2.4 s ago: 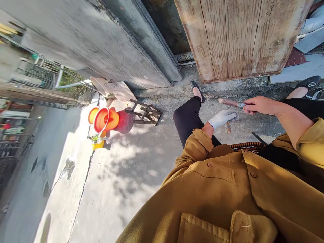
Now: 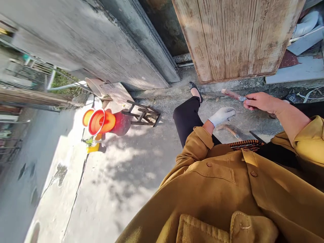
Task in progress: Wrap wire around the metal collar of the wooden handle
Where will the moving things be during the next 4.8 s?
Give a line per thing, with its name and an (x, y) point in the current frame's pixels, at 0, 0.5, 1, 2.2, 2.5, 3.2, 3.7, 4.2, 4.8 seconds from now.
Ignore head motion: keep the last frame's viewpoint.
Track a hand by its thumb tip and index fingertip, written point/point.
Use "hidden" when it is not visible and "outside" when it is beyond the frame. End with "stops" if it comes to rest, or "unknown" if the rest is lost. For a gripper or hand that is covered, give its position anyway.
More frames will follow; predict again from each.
wooden handle with wire-wrapped collar: (242, 99) (245, 126) (250, 89) (249, 118) (242, 119) (248, 99) (253, 87) (245, 127) (246, 118)
thin metal wire: (238, 107) (241, 105) (243, 103) (238, 112) (236, 114) (240, 119) (245, 104) (236, 116) (241, 107)
curved wooden stick: (230, 130) (230, 129) (235, 132) (227, 128) (228, 128) (227, 128) (231, 129) (233, 122) (234, 129)
left hand: (237, 112)/(234, 115) (234, 115)/(231, 117) (240, 120)/(238, 124) (233, 111)/(234, 113) (232, 109)/(233, 113) (236, 114)/(236, 117) (242, 118)/(240, 122) (229, 107)/(229, 111) (237, 116)/(236, 120)
right hand: (240, 104)/(245, 109) (246, 127)/(252, 125) (246, 94)/(250, 98) (249, 121)/(255, 119) (242, 122)/(246, 122) unknown

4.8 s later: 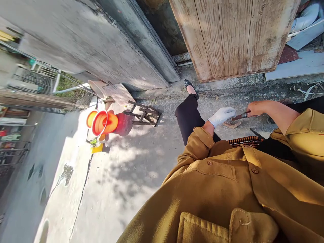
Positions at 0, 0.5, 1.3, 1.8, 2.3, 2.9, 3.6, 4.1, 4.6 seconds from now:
wooden handle with wire-wrapped collar: (245, 115) (254, 78) (239, 107) (247, 112) (247, 84) (245, 120) (249, 103) (245, 90) (245, 119)
thin metal wire: (240, 103) (244, 96) hidden hidden (239, 95) (238, 113) (239, 105) (239, 100) hidden
curved wooden stick: (233, 126) (234, 125) (231, 125) (234, 121) (224, 127) stops
left hand: (236, 113)/(235, 117) (239, 109)/(235, 115) (229, 104)/(228, 108) (240, 111)/(236, 115) (237, 105)/(234, 111) (237, 106)/(232, 111) (241, 113)/(237, 116) (236, 108)/(234, 112) (239, 114)/(236, 116)
right hand: (245, 120)/(251, 116) (249, 84)/(253, 88) (239, 111)/(243, 112) (247, 116)/(252, 114) (243, 90)/(247, 94) (246, 123)/(251, 121) (249, 106)/(253, 107) (241, 96)/(247, 100) (245, 124)/(252, 120)

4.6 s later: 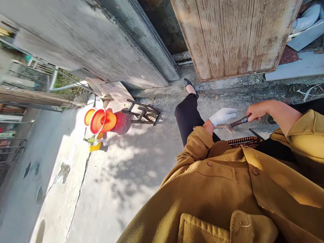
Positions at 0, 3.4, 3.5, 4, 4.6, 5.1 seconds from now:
wooden handle with wire-wrapped collar: (245, 119) (243, 103) (245, 89) (244, 119) (252, 91) (240, 115)
thin metal wire: hidden (237, 107) (239, 101) (238, 112) (245, 103) (234, 109)
curved wooden stick: (224, 127) (230, 124) (230, 124) (229, 131) stops
left hand: (239, 114)/(236, 116) (233, 108)/(231, 112) (235, 110)/(234, 115) (233, 106)/(233, 110) (240, 113)/(239, 117) (229, 104)/(229, 109)
right hand: (244, 125)/(252, 121) (242, 106)/(247, 108) (242, 94)/(246, 98) (245, 123)/(250, 121) (252, 94)/(256, 97) (241, 121)/(247, 120)

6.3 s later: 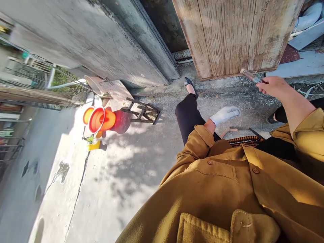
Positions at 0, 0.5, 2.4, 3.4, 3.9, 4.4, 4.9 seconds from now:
wooden handle with wire-wrapped collar: (257, 80) (243, 118) (242, 102) (243, 118) (241, 95) (247, 78) (242, 108)
thin metal wire: (248, 97) (236, 110) (238, 106) (235, 109) (237, 100) (239, 89) (236, 103)
curved wooden stick: (228, 130) (228, 130) (226, 129) (231, 125) (229, 126) (226, 126) (223, 121)
left hand: (244, 111)/(239, 116) (230, 102)/(230, 106) (236, 107)/(236, 111) (227, 102)/(231, 104) (236, 109)/(237, 111) (236, 101)/(236, 106) (233, 99)/(232, 102)
right hand: (254, 85)/(259, 88) (245, 123)/(248, 122) (242, 107)/(246, 107) (246, 123)/(249, 121) (241, 103)/(247, 104) (241, 83)/(247, 86) (247, 110)/(251, 107)

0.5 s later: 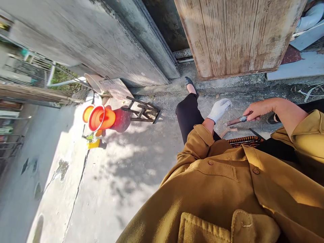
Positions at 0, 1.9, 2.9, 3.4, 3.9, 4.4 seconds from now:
wooden handle with wire-wrapped collar: (244, 118) (243, 102) (243, 118) (242, 95) (248, 78) (243, 108)
thin metal wire: (237, 110) (239, 106) (235, 109) (237, 100) (240, 90) (237, 103)
curved wooden stick: (228, 130) (227, 129) (232, 125) (229, 126) (227, 126) (223, 121)
left hand: (230, 102)/(231, 106) (237, 107)/(237, 111) (228, 102)/(231, 104) (236, 109)/(238, 111) (236, 101)/(237, 106) (233, 99)/(233, 102)
right hand: (246, 123)/(249, 122) (243, 107)/(246, 107) (247, 123)/(250, 121) (242, 103)/(248, 104) (242, 83)/(248, 86) (247, 110)/(252, 107)

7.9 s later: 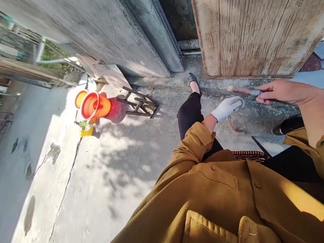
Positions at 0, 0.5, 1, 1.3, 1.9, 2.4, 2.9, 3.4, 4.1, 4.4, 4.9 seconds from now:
wooden handle with wire-wrapped collar: (256, 93) (257, 107) (259, 83) (257, 97) (270, 72) (251, 114) (255, 91) (251, 117) (254, 114) (255, 98) (254, 104)
thin metal wire: (248, 99) (249, 107) (250, 95) (248, 100) (257, 94) (246, 109) (251, 102) (246, 112) (246, 109) (246, 102) (248, 107)
curved wooden stick: (233, 130) (233, 130) (235, 132) (235, 130) (239, 127) (237, 122) (240, 121) (236, 120) (231, 127) (233, 127) (234, 125)
left hand: (242, 102)/(243, 106) (246, 108)/(245, 113) (247, 106)/(246, 111) (246, 103)/(243, 108) (249, 111)/(247, 117) (246, 101)/(239, 107) (247, 110)/(246, 115) (246, 108)/(243, 111) (248, 102)/(240, 109) (242, 101)/(240, 107) (246, 107)/(242, 112)
right hand: (252, 101)/(257, 103) (256, 111)/(263, 110) (253, 86)/(260, 93) (257, 101)/(263, 102) (262, 76)/(268, 83) (253, 116)/(258, 116) (254, 96)/(261, 98) (253, 121)/(259, 120) (252, 118)/(261, 117) (252, 101)/(256, 104) (252, 108)/(261, 107)

